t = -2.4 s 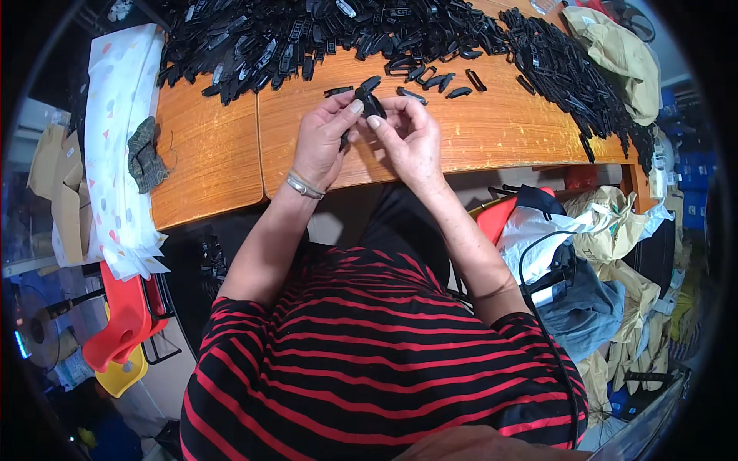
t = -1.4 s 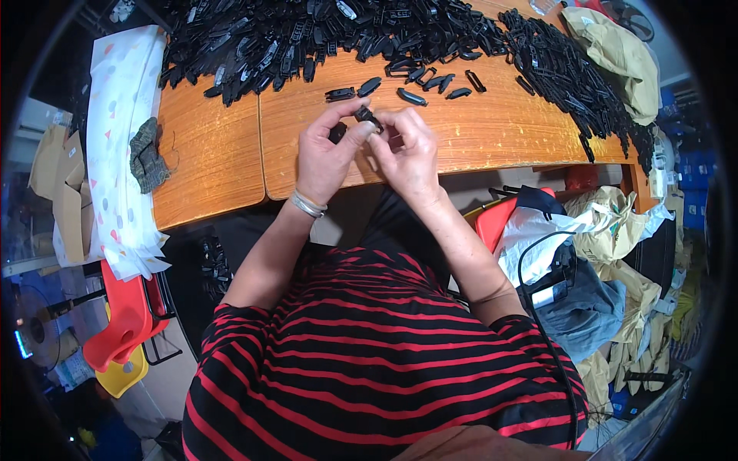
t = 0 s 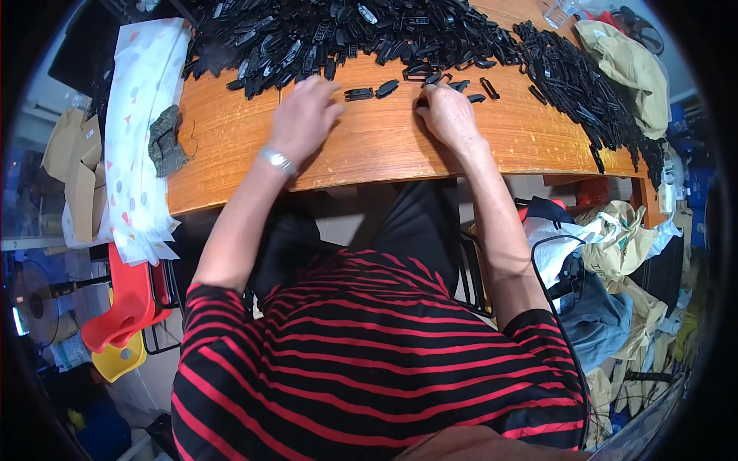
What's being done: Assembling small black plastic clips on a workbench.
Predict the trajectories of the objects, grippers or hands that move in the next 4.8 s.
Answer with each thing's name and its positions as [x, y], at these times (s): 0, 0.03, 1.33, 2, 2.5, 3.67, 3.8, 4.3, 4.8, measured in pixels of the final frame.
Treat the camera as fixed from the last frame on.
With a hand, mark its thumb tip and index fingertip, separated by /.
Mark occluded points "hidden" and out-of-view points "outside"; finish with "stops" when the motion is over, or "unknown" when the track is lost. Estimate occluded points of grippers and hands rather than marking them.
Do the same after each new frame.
black plastic clip body: [359, 93] [359, 93] [392, 117] [386, 108] [377, 129] hidden hidden [375, 137] [367, 111]
black plastic clip frame: [422, 104] [423, 104] [407, 103] [397, 115] hidden hidden hidden hidden hidden
black plastic clip body: [386, 88] [386, 88] [386, 88] [386, 88] [386, 88] [407, 103] [402, 97] [388, 102] [396, 103]
black plastic clip frame: hidden hidden hidden hidden hidden hidden [416, 88] [403, 108] [412, 103]
left hand: [333, 104]/[330, 93] [348, 96]/[345, 84] [388, 120]/[395, 112] [383, 115]/[388, 104] [372, 105]/[388, 128] [405, 110]/[403, 95] [408, 110]/[407, 94] [386, 99]/[388, 80] [393, 106]/[394, 92]
right hand: [421, 107]/[425, 96] [421, 107]/[426, 96] [402, 113]/[404, 100] [393, 127]/[398, 111] [367, 142]/[385, 120] [438, 95]/[440, 89] [423, 95]/[422, 84] [403, 120]/[406, 94] [412, 112]/[416, 99]

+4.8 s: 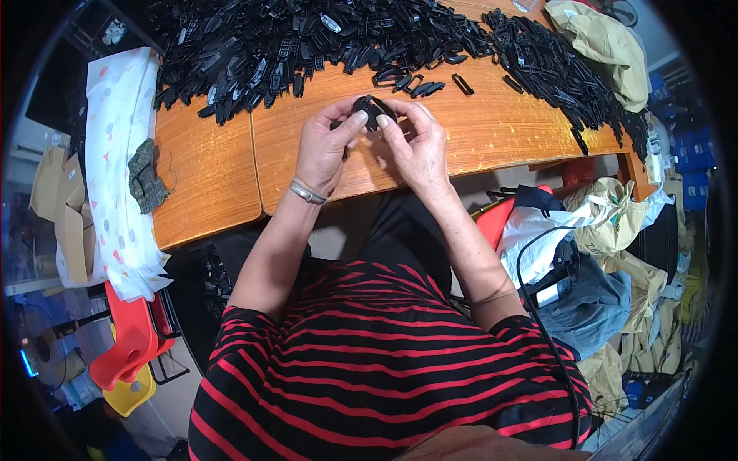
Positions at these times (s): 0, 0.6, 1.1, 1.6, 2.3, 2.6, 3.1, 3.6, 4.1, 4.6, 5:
black plastic clip body: [366, 112] [361, 124] [284, 188] hidden hidden hidden hidden hidden hidden hidden hidden
black plastic clip frame: [383, 109] [367, 130] hidden hidden hidden hidden hidden hidden hidden hidden hidden
black plastic clip body: hidden hidden hidden hidden hidden hidden [320, 113] [319, 116] [345, 118] [352, 112] [358, 114]
black plastic clip frame: hidden hidden hidden hidden [388, 94] [375, 107] [382, 119] [381, 128] [362, 116] [367, 116] [369, 117]
left hand: [363, 115]/[362, 100] [359, 120]/[367, 111] [272, 155]/[290, 174] [246, 157]/[241, 153] [368, 76]/[380, 65] [347, 97]/[360, 75] [329, 117]/[326, 90] [320, 118]/[313, 104] [343, 120]/[346, 117] [349, 116]/[351, 108] [354, 119]/[354, 105]
right hand: [383, 119]/[387, 105] [363, 139]/[377, 115] [300, 198]/[307, 168] [388, 85]/[388, 76] [397, 98]/[397, 92] [379, 115]/[378, 104] [384, 122]/[391, 112] [384, 135]/[392, 125] [359, 123]/[366, 112] [369, 125]/[372, 117] [368, 125]/[372, 114]

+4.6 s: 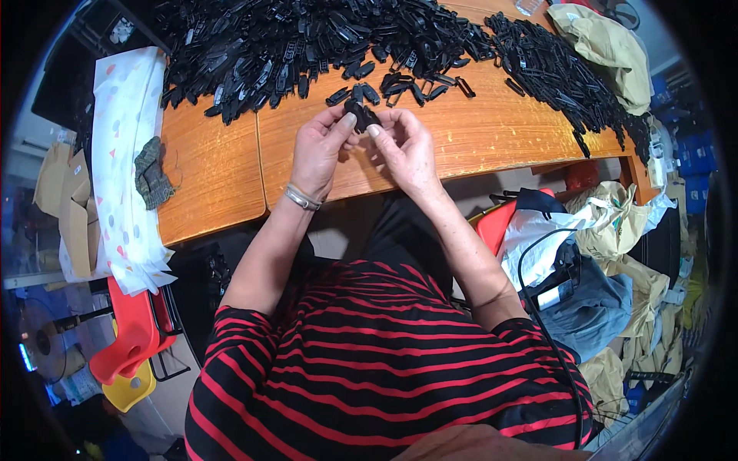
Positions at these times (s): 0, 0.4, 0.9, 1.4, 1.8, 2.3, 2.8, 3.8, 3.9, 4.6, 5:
black plastic clip body: [355, 114] [361, 116] [356, 131] hidden hidden hidden hidden hidden hidden hidden hidden
black plastic clip body: [344, 110] [344, 110] [344, 110] [344, 110] [351, 107] [343, 112] [336, 109] [344, 123] [348, 130] hidden hidden
black plastic clip frame: hidden hidden hidden hidden [389, 101] [379, 112] [395, 95] [360, 133] hidden hidden hidden
left hand: [352, 117]/[355, 110] [357, 121]/[357, 107] [355, 128]/[365, 133] [339, 110]/[340, 119] [354, 111]/[338, 110] [348, 119]/[339, 117] [342, 112]/[338, 103] [351, 122]/[357, 116] [344, 120]/[356, 120] [199, 235]/[192, 232] [329, 108]/[320, 95]
right hand: [372, 126]/[375, 119] [371, 126]/[375, 116] [352, 153]/[369, 129] [384, 121]/[389, 112] [395, 102]/[394, 96] [393, 111]/[389, 105] [389, 99]/[395, 92] [354, 139]/[362, 118] [351, 141]/[365, 114] [371, 113]/[381, 101] [376, 109]/[389, 100]

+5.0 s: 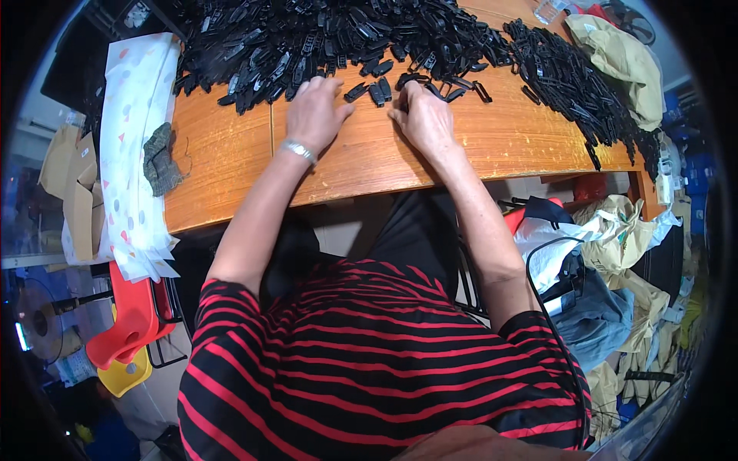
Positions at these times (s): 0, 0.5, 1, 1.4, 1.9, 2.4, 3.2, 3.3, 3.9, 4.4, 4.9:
black plastic clip body: [355, 92] [365, 104] [373, 108] [370, 114] [376, 145] hidden hidden hidden hidden hidden hidden
black plastic clip frame: [400, 104] [382, 99] [387, 113] [381, 121] hidden hidden hidden hidden hidden hidden hidden
black plastic clip body: [376, 95] [376, 95] [376, 95] [376, 95] [376, 95] [376, 95] [378, 103] [381, 102] [389, 105] [392, 111] [383, 121]
black plastic clip frame: hidden hidden hidden hidden hidden hidden hidden [412, 93] [401, 111] [406, 112] [396, 131]
left hand: [347, 103]/[338, 90] [365, 113]/[363, 100] [372, 113]/[373, 100] [373, 124]/[374, 107] [375, 127]/[386, 140] [370, 98]/[377, 112] [373, 111]/[366, 102] [380, 110]/[373, 103] [390, 113]/[389, 103] [390, 118]/[387, 105] [388, 123]/[393, 115]
right hand: [394, 107]/[407, 99] [385, 109]/[389, 94] [386, 122]/[388, 109] [378, 132]/[382, 118] [364, 156]/[376, 129] [401, 120]/[410, 109] [420, 104]/[429, 98] [415, 101]/[425, 89] [400, 118]/[399, 107] [404, 119]/[409, 108] [390, 135]/[401, 118]

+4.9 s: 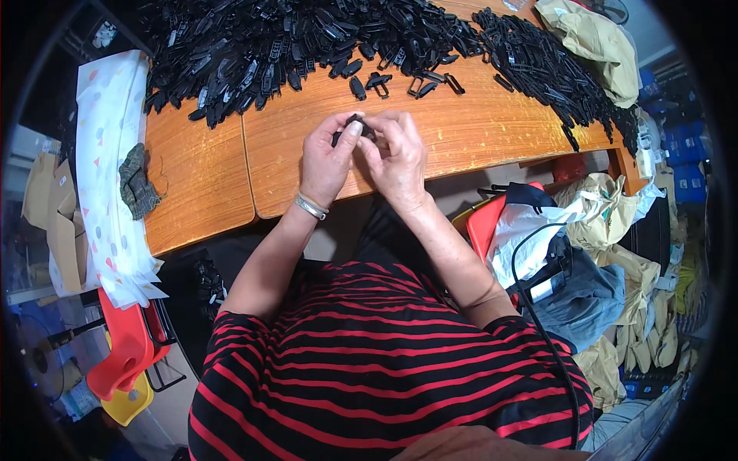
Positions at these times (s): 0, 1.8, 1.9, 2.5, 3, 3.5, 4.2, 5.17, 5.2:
black plastic clip body: [357, 88] [347, 97] [344, 98] [343, 103] [341, 106] [352, 109] hidden hidden hidden
black plastic clip frame: hidden hidden hidden [375, 121] [374, 99] [362, 113] hidden hidden hidden
left hand: [359, 124]/[364, 116] [343, 99]/[344, 88] [343, 103]/[340, 92] [341, 101]/[340, 96] [340, 105]/[340, 98] [350, 114]/[352, 101] [311, 148]/[327, 159] [195, 264]/[190, 263] [194, 259]/[189, 257]
right hand: [362, 136]/[372, 118] [387, 82]/[389, 79] [385, 80]/[389, 77] [363, 108]/[369, 97] [371, 106]/[382, 101] [360, 122]/[369, 112] [313, 180]/[315, 153] [419, 94]/[420, 84] [424, 93]/[425, 82]

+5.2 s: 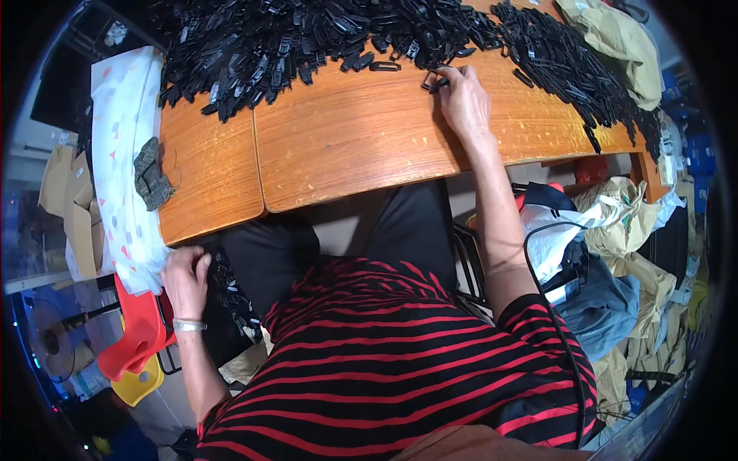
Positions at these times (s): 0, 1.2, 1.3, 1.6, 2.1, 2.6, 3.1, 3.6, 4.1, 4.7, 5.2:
black plastic clip body: hidden [349, 98] [351, 96] [367, 96] [368, 102] [368, 116] [328, 154] hidden hidden hidden hidden
black plastic clip frame: [439, 84] [390, 128] [388, 127] [384, 102] [376, 106] hidden hidden hidden hidden hidden hidden
black plastic clip body: hidden hidden hidden [335, 73] [335, 73] [335, 73] [335, 73] [335, 73] [344, 71] [357, 98] [356, 91]
black plastic clip frame: [385, 66] [385, 66] [385, 66] [385, 66] [385, 66] [385, 66] [385, 66] [379, 69] [388, 80] [368, 90] [371, 92]
left hand: [205, 251]/[200, 249] [336, 98]/[350, 84] [340, 96]/[352, 81] [363, 101]/[362, 85] [361, 110]/[363, 92] [368, 119]/[377, 103] [319, 136]/[333, 150] [264, 135]/[261, 124] [347, 76]/[334, 69] [372, 103]/[377, 101] [356, 95]/[358, 83]
right hand: [437, 86]/[438, 75] [400, 135]/[405, 121] [400, 134]/[404, 118] [390, 116]/[396, 100] [382, 116]/[388, 98] [371, 126]/[386, 104] [319, 173]/[323, 140] [380, 66]/[393, 61] [384, 84]/[395, 72] [368, 98]/[375, 80] [371, 101]/[376, 86]

